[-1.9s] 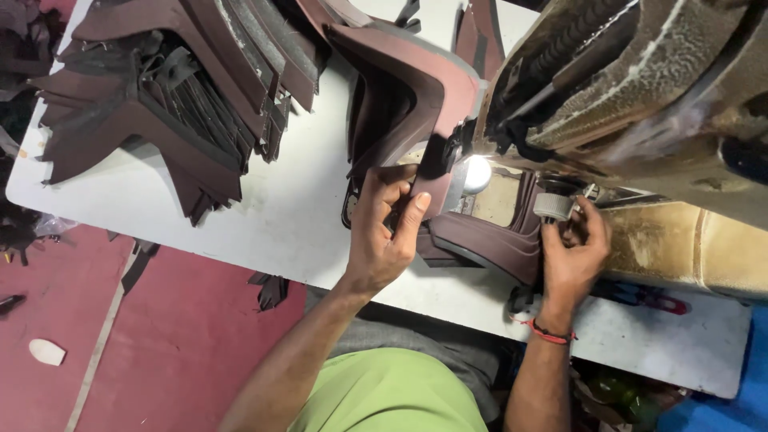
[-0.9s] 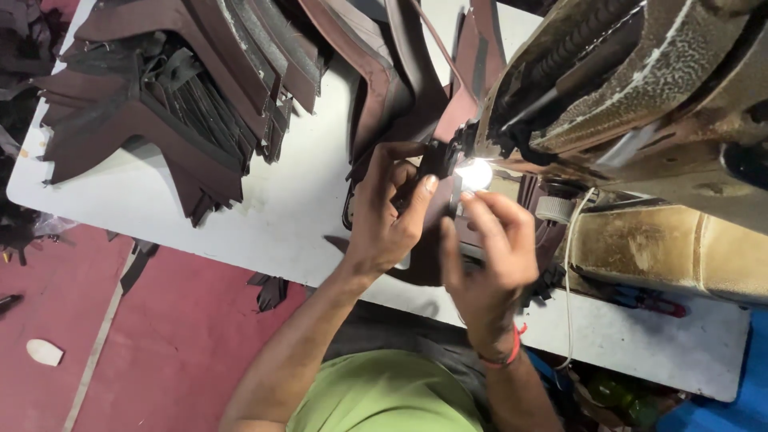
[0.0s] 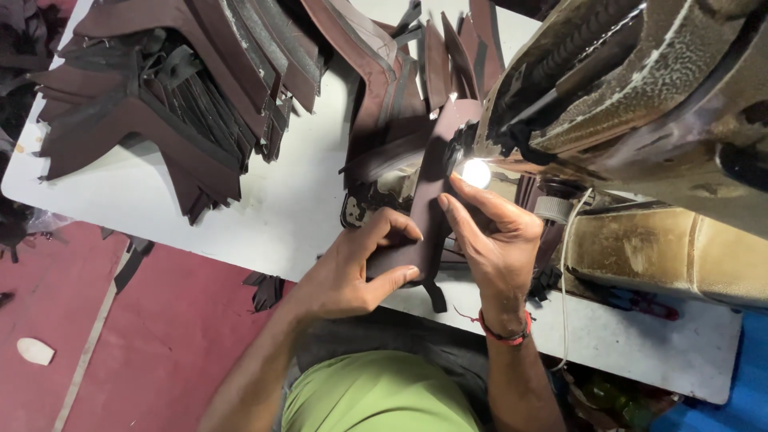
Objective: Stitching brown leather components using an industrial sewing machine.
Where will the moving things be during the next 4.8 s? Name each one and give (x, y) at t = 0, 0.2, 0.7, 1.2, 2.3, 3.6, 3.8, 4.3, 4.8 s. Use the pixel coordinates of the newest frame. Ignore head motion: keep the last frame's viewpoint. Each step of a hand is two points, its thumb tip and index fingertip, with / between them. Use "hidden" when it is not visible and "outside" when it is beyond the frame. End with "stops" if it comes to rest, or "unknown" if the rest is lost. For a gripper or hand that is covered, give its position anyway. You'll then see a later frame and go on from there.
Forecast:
brown V-shaped leather piece: (416, 244) (417, 232) (431, 200) (439, 177) (427, 123) (434, 136) (443, 136) (438, 139) (433, 142)
left hand: (415, 276)/(411, 234) (413, 263)/(407, 229) (421, 231)/(418, 202) (427, 196)/(428, 171) (431, 165)/(430, 142) (438, 172)/(438, 157) (430, 190)/(423, 179) (412, 244)/(398, 214) (417, 221)/(406, 195)
right hand: (444, 201)/(456, 173) (445, 201)/(455, 173) (427, 243)/(450, 198) (440, 228)/(442, 208) (753, 326)/(767, 332) (448, 202)/(459, 175) (447, 197)/(459, 171) (446, 205)/(455, 178) (545, 226)/(573, 211)

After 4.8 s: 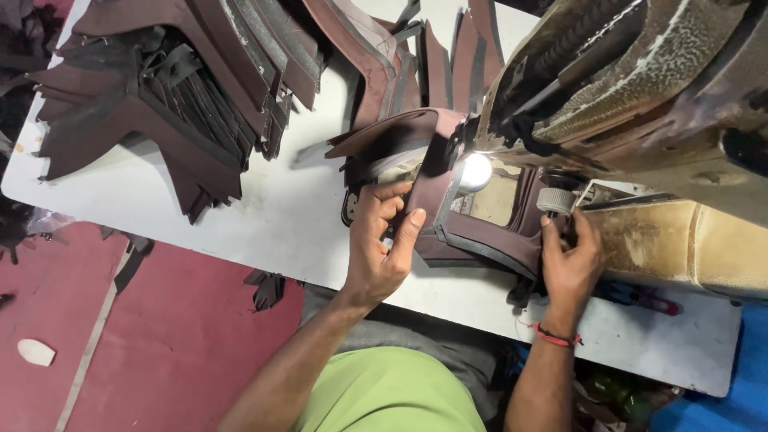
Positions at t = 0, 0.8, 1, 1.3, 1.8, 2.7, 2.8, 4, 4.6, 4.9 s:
brown V-shaped leather piece: (502, 244) (440, 234) (435, 232) (432, 252) (422, 249) (432, 214) (433, 210) (441, 150) (442, 117) (433, 114)
left hand: (420, 215)/(409, 189) (416, 183)/(422, 154) (407, 180)/(406, 161) (436, 176)/(420, 158) (432, 188)/(415, 188) (422, 238)/(417, 209) (423, 233)/(419, 205) (427, 163)/(434, 132) (438, 157)/(440, 133) (439, 165)/(436, 151)
right hand: (545, 222)/(573, 207) (430, 266)/(442, 241) (424, 251)/(438, 222) (435, 237)/(450, 207) (448, 201)/(461, 169) (450, 197)/(458, 172) (451, 197)/(458, 172) (464, 196)/(463, 170) (693, 290)/outside (694, 282)/outside

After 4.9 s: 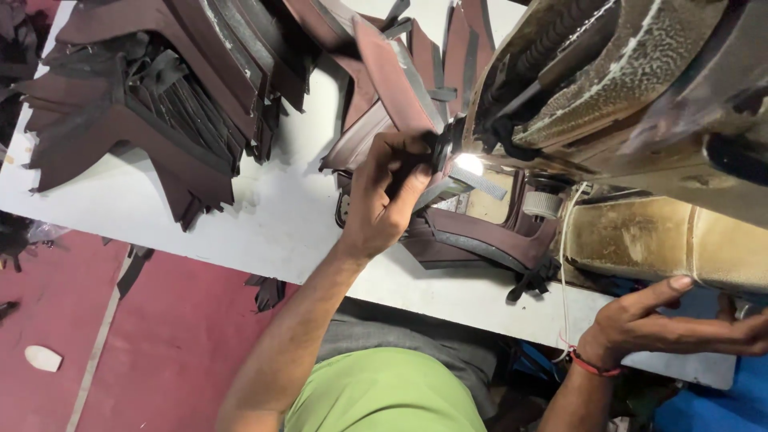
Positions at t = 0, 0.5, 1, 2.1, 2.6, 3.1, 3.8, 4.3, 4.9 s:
brown V-shaped leather piece: (414, 118) (414, 122) (402, 127) (429, 104) (446, 97) (400, 45) stops
brown V-shaped leather piece: (498, 239) (498, 239) (498, 239) (498, 239) (472, 253) (422, 238) (406, 252) (408, 239) (414, 211)
left hand: (424, 168)/(420, 154) (425, 167)/(418, 152) (421, 169)/(413, 145) (412, 217)/(397, 188) (414, 198)/(403, 185) (397, 182)/(401, 163) (417, 171)/(409, 140) (411, 261)/(404, 223) (406, 231)/(404, 199)
right hand: (685, 279)/(767, 301) (590, 260)/(593, 238) (433, 199)/(444, 168) (540, 224)/(561, 206) (458, 292)/(481, 269) (410, 276)/(425, 242) (427, 209)/(442, 175) (430, 199)/(440, 169) (429, 207)/(440, 171)

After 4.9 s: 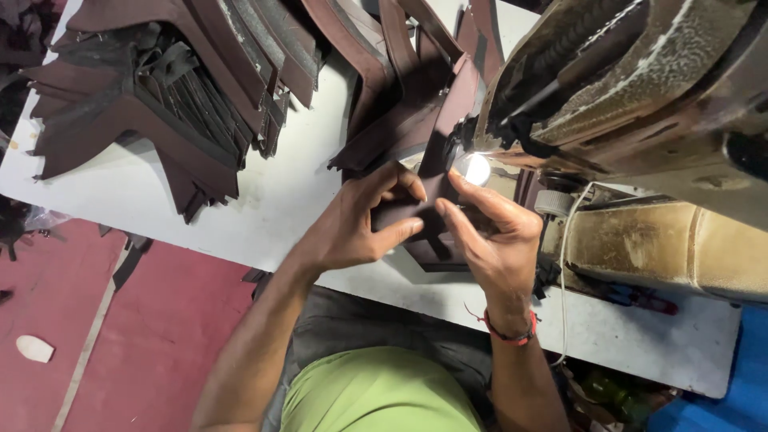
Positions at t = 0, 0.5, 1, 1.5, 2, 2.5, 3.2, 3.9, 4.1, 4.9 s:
brown V-shaped leather piece: (427, 206) (437, 179) (442, 138) (411, 129) (437, 115) (434, 125) (436, 137) (438, 133) (442, 130) (450, 120)
brown V-shaped leather piece: (506, 245) (506, 245) (506, 245) (506, 245) (506, 245) (506, 245) (506, 245) (506, 245) (506, 245) (448, 247)
left hand: (418, 227)/(417, 195) (427, 196)/(427, 167) (427, 165)/(432, 146) (431, 162)/(421, 142) (438, 161)/(445, 134) (435, 167)/(433, 146) (431, 189)/(415, 150) (416, 232)/(400, 200) (418, 224)/(404, 195) (426, 178)/(420, 158)
right hand: (442, 204)/(455, 168) (435, 233)/(446, 204) (453, 200)/(450, 177) (746, 306)/(729, 288) (689, 294)/outside (716, 300)/(696, 279) (450, 193)/(461, 165) (542, 188)/(558, 194) (520, 204)/(563, 196) (435, 274)/(459, 241)

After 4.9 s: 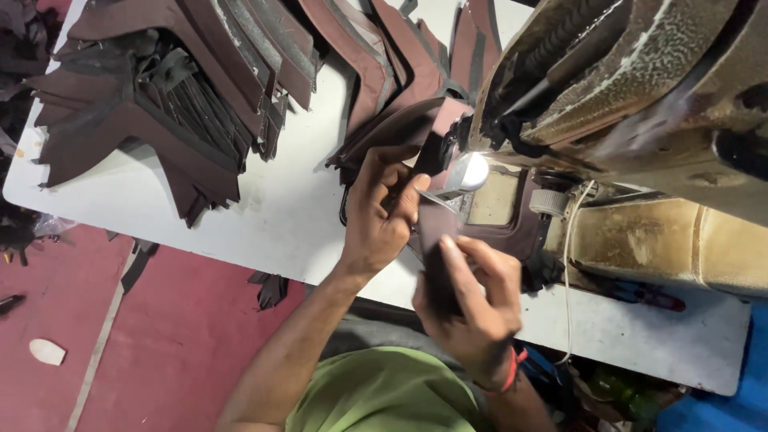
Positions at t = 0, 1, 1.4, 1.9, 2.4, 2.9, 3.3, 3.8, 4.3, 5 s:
brown V-shaped leather piece: (442, 120) (408, 117) (408, 117) (408, 117) (408, 117) hidden hidden hidden hidden hidden
brown V-shaped leather piece: (439, 246) (415, 257) (418, 248) (415, 236) (422, 209) (429, 182) (434, 151) (419, 112) (432, 115) (434, 124)
left hand: (422, 179)/(416, 159) (434, 171)/(417, 135) (432, 169)/(417, 130) (415, 258)/(410, 211) (413, 233)/(412, 193) (419, 200)/(419, 172) (423, 172)/(424, 142) (430, 160)/(416, 144) (421, 164)/(427, 138) (435, 166)/(428, 152)
right hand: (431, 274)/(453, 240) (429, 227)/(448, 187) (436, 213)/(455, 173) (438, 199)/(449, 167) (441, 200)/(450, 171) (428, 233)/(438, 206) (444, 209)/(442, 185) (555, 214)/(584, 195) (699, 292)/outside (676, 285)/(669, 268)

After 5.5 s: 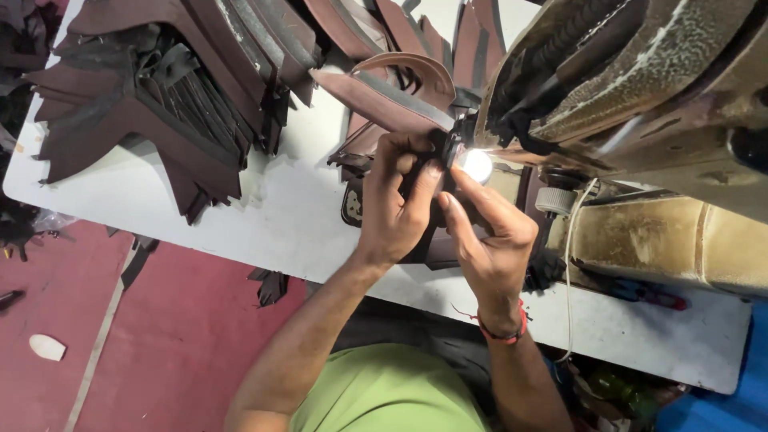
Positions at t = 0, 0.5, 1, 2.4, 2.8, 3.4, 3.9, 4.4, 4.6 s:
brown V-shaped leather piece: (428, 124) (431, 121) (437, 111) (442, 90) (442, 90) (442, 90) (442, 90) hidden hidden
brown V-shaped leather piece: (498, 247) (498, 247) (498, 247) (428, 270) (415, 254) (415, 239) (422, 210) (425, 190) (432, 175)
left hand: (432, 165)/(427, 145) (421, 227)/(401, 188) (413, 227)/(399, 198) (421, 193)/(412, 167) (425, 169)/(420, 143) (417, 263)/(413, 210) (413, 237)/(410, 207) (418, 210)/(417, 178) (421, 193)/(420, 166)
right hand: (446, 199)/(457, 163) (441, 189)/(454, 164) (545, 189)/(562, 191) (436, 234)/(437, 204) (441, 214)/(457, 177) (441, 197)/(449, 168) (440, 197)/(449, 168) (415, 246)/(439, 200) (430, 226)/(438, 202)

